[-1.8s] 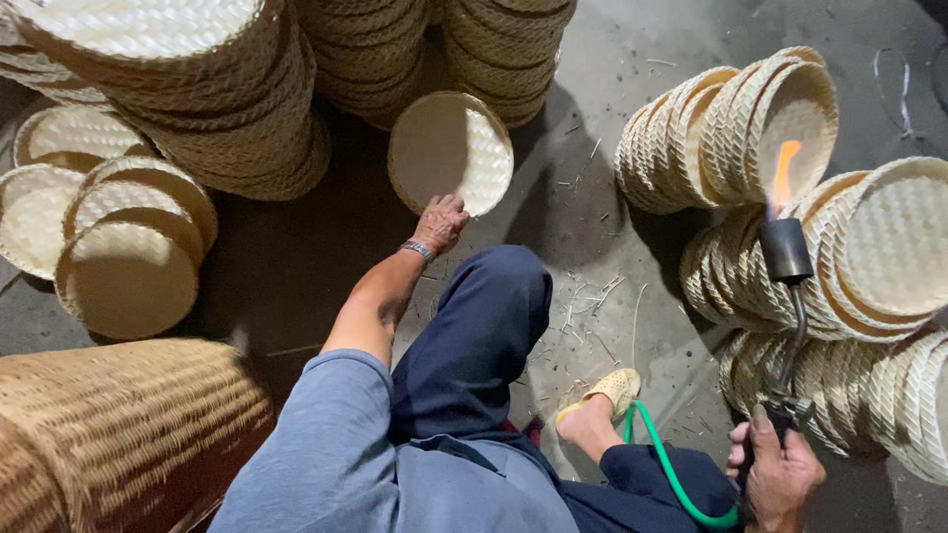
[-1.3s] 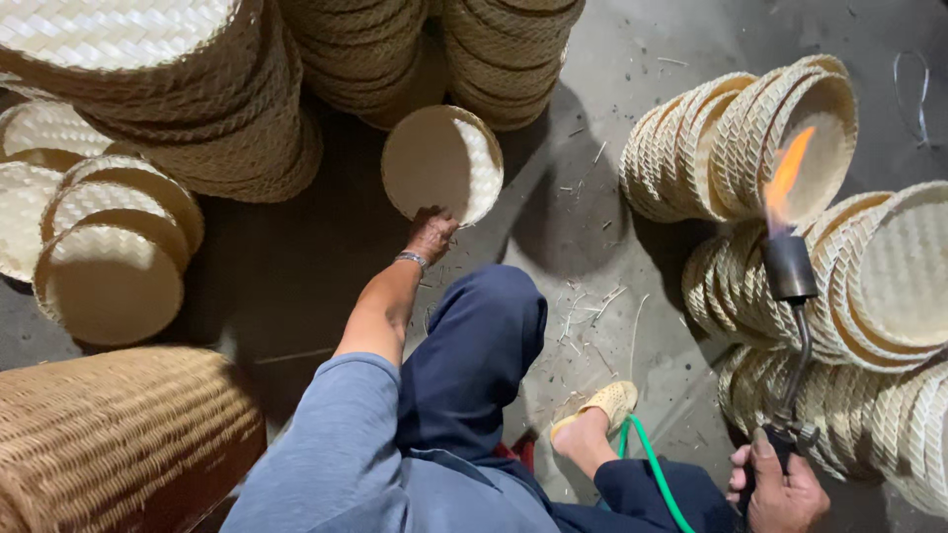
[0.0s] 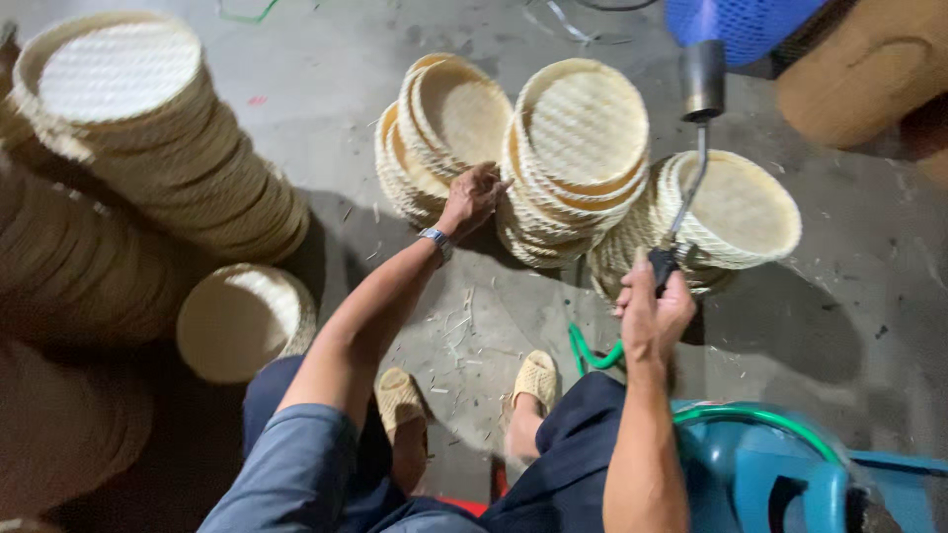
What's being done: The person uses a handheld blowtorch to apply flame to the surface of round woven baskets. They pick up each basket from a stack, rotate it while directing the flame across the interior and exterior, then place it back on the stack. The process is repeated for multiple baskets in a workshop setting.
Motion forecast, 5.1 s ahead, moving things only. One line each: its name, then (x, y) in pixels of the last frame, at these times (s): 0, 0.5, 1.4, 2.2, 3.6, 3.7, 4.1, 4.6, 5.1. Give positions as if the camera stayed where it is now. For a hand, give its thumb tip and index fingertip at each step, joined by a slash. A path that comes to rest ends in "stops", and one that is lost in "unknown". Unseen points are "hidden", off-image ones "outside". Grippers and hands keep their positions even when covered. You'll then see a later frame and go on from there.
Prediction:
gas blowtorch: (693, 185) (709, 191) (653, 206) (436, 334) (470, 294) (470, 288) (474, 287) (446, 277) (474, 322)
round woven basket: (587, 126) (549, 124) (420, 313) (269, 201) (310, 238) (310, 238) (318, 256) (360, 271) (356, 251)
left hand: (502, 185)/(492, 174) (513, 148)/(493, 145) (383, 369)/(374, 358) (292, 287)/(275, 291) (266, 298)/(254, 278) (261, 293)/(252, 272) (256, 291)/(252, 268) (301, 290)/(296, 270) (303, 292)/(298, 273)
right hand: (641, 260)/(636, 279) (650, 260)/(642, 274) (618, 286)/(616, 299) (481, 405)/(476, 387) (499, 354)/(519, 357) (502, 353)/(522, 361) (503, 349)/(518, 357) (474, 336)/(492, 337) (500, 377)/(516, 383)

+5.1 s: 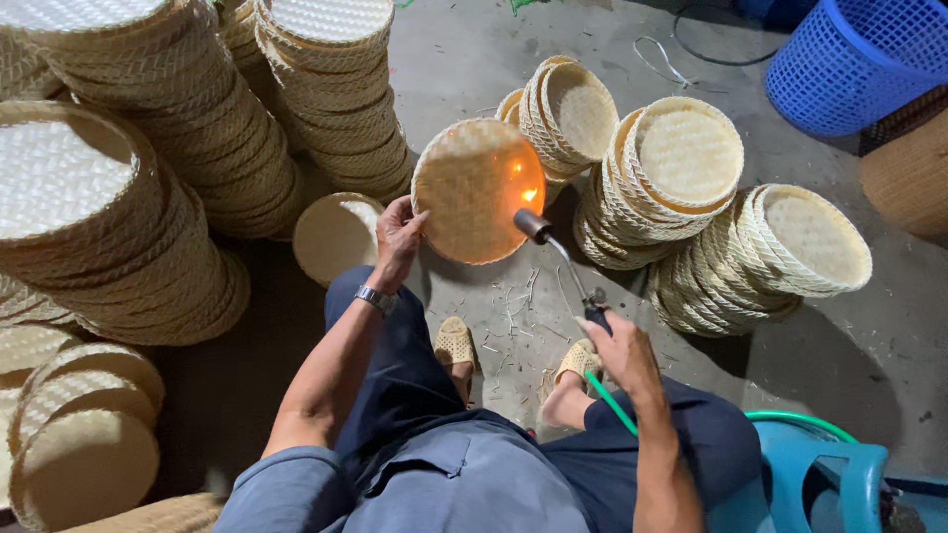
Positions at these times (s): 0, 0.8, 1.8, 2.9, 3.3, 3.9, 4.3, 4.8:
gas blowtorch: (572, 269) (568, 255) (648, 227) (551, 282) (533, 295) (559, 276) (581, 265) (591, 268)
round woven basket: (477, 191) (472, 191) (547, 301) (485, 202) (444, 171) (450, 175) (467, 187) (473, 178)
left hand: (425, 213)/(424, 197) (428, 232)/(423, 222) (476, 256)/(459, 236) (437, 238)/(426, 219) (409, 222)/(389, 208) (405, 221)/(393, 206) (412, 207)/(406, 188) (417, 185)/(413, 166)
right hand: (585, 320)/(594, 332) (572, 305)/(583, 318) (612, 307)/(624, 309) (569, 338)/(577, 335) (559, 349)/(568, 339) (576, 326)/(590, 327) (592, 318)/(608, 326) (601, 322)/(611, 329)

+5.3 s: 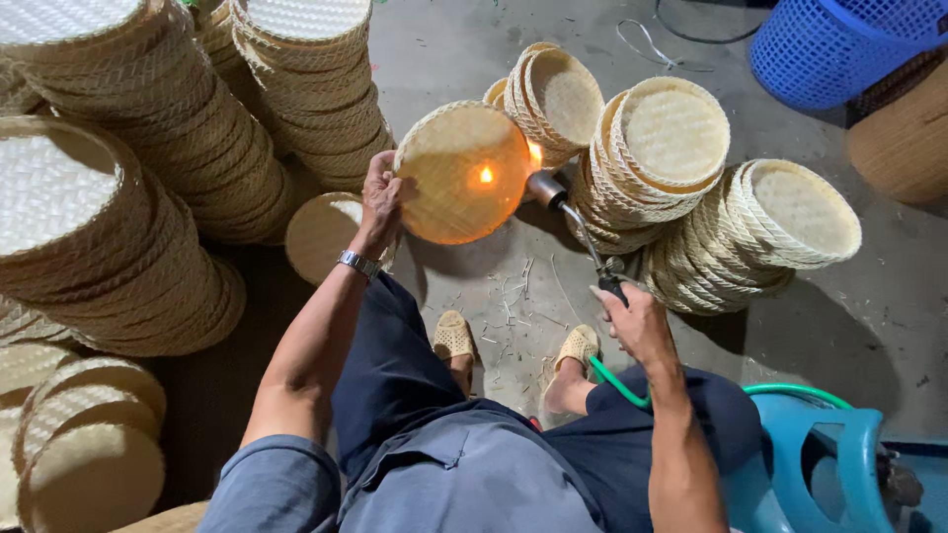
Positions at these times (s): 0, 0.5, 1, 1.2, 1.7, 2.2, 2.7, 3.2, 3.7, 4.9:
gas blowtorch: (584, 235) (583, 224) (571, 248) (565, 221) (597, 248) (553, 248) (555, 236) (577, 234) (591, 235) (545, 271)
round woven basket: (462, 172) (468, 188) (487, 194) (490, 214) (450, 249) (460, 229) (453, 215) (441, 206) (430, 174) (427, 162)
left hand: (406, 179)/(403, 160) (409, 189)/(419, 163) (432, 210)/(440, 160) (442, 211)/(454, 178) (458, 258)/(459, 254) (440, 204)/(437, 204) (413, 201)/(419, 206) (374, 187)/(383, 192) (351, 184)/(367, 171) (362, 187)/(369, 172)
right hand: (598, 294)/(603, 310) (596, 286)/(603, 307) (586, 300)/(595, 312) (577, 280)/(583, 289) (608, 315)/(610, 331) (576, 312)/(580, 326) (571, 301)/(574, 316) (608, 298)/(610, 318) (625, 307)/(626, 327) (579, 329)/(577, 340)

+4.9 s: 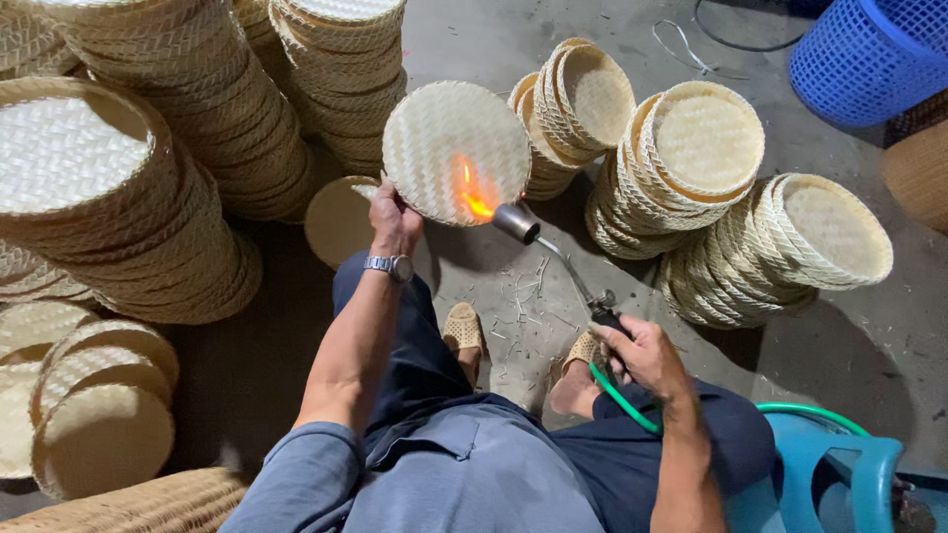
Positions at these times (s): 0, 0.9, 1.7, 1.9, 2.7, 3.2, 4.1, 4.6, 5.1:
gas blowtorch: (570, 269) (602, 218) (556, 249) (563, 254) (554, 271) (575, 265) (573, 258) (594, 222) (608, 226)
round woven basket: (456, 152) (490, 196) (471, 214) (463, 213) (440, 192) (452, 174) (478, 160) (491, 173) (409, 176)
left hand: (390, 174)/(397, 160) (446, 190)/(458, 185) (452, 188)/(465, 184) (440, 186)/(452, 179) (411, 171)/(419, 166) (415, 153)/(431, 141) (426, 156)/(449, 131) (446, 159)/(469, 152) (408, 171)/(414, 161)
right hand: (602, 331)/(598, 342) (626, 281)/(626, 299) (598, 313)/(599, 312) (603, 316)/(604, 321) (597, 324)/(606, 343) (607, 314)/(611, 334) (603, 315)/(610, 335) (616, 281)/(617, 297) (620, 285)/(622, 300)

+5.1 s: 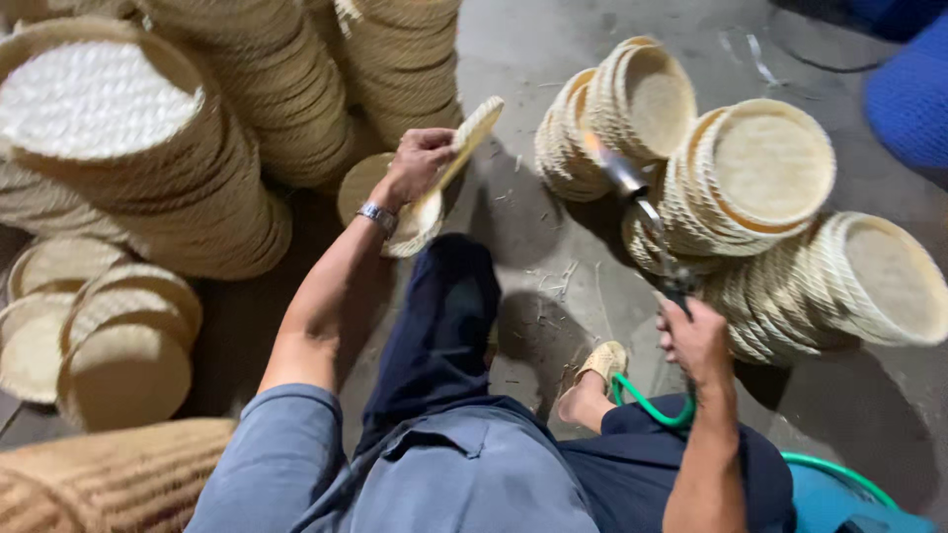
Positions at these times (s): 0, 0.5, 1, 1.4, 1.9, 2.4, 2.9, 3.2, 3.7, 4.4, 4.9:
gas blowtorch: (658, 237) (651, 239) (633, 242) (629, 237) (620, 231) (694, 205) (838, 188) (879, 198) (918, 222) (889, 223) (707, 197)
round woven basket: (456, 155) (371, 190) (375, 177) (372, 175) (378, 183) (396, 182) stops
round woven basket: (769, 164) (769, 164) (769, 164) (769, 164) (769, 164) (769, 164) (769, 164) (769, 164) (732, 154) (682, 131) (516, 142)
left hand: (455, 149)/(462, 140) (404, 233)/(410, 233) (410, 236)/(417, 227) (411, 240)/(415, 220) (389, 235)/(388, 241) (376, 234)/(362, 237) (511, 170)/(514, 150) (655, 178)/(653, 167) (685, 163)/(665, 148) (617, 160)/(619, 157) (488, 202)/(482, 203)
right hand: (661, 300)/(659, 316) (659, 311)/(656, 328) (638, 309)/(637, 314) (638, 308)/(636, 315) (628, 301)/(627, 310) (677, 271)/(670, 285) (770, 247)/(769, 253) (803, 252)/(791, 266) (833, 268)/(817, 278) (817, 273)/(802, 285) (693, 264)/(690, 278)

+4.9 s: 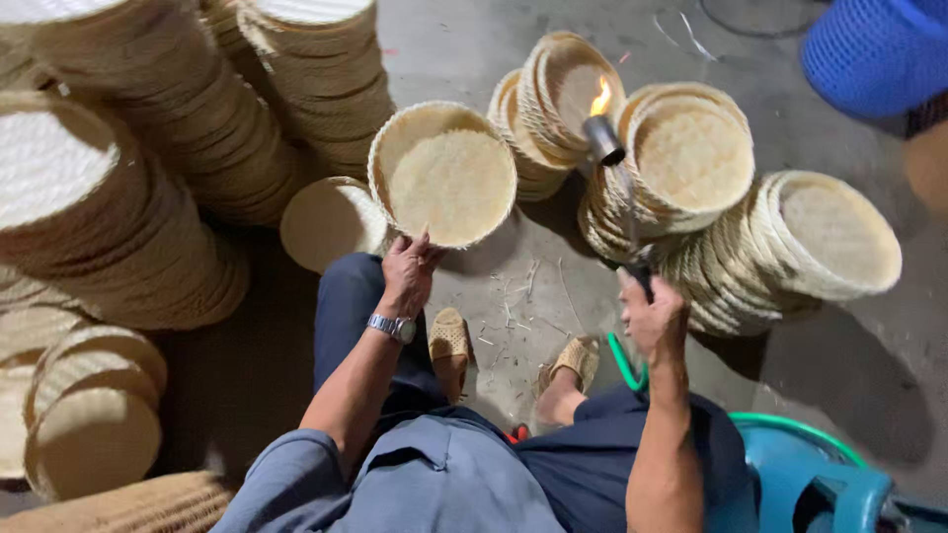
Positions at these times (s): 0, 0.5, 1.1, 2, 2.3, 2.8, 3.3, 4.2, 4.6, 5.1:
gas blowtorch: (628, 210) (535, 260) (549, 251) (579, 232) (582, 236) (583, 235) (584, 229) (571, 271) (549, 234) (655, 230)
round woven basket: (443, 175) (408, 128) (419, 139) (458, 169) (459, 176) (465, 200) (487, 216) (484, 204) (514, 221) (533, 245)
left hand: (427, 237)/(421, 239) (405, 205)/(401, 211) (408, 215)/(406, 205) (407, 215)/(410, 198) (406, 210)/(409, 193) (415, 211)/(416, 196) (437, 217)/(438, 203) (435, 223)/(436, 212) (459, 254)/(461, 248) (486, 297)/(488, 287)
right hand: (625, 279)/(626, 293) (553, 326)/(563, 313) (566, 310)/(581, 306) (587, 302)/(601, 301) (593, 304)/(606, 305) (594, 300)/(606, 310) (590, 293)/(603, 308) (583, 331)/(590, 346) (559, 306)/(567, 313) (595, 294)/(607, 300)

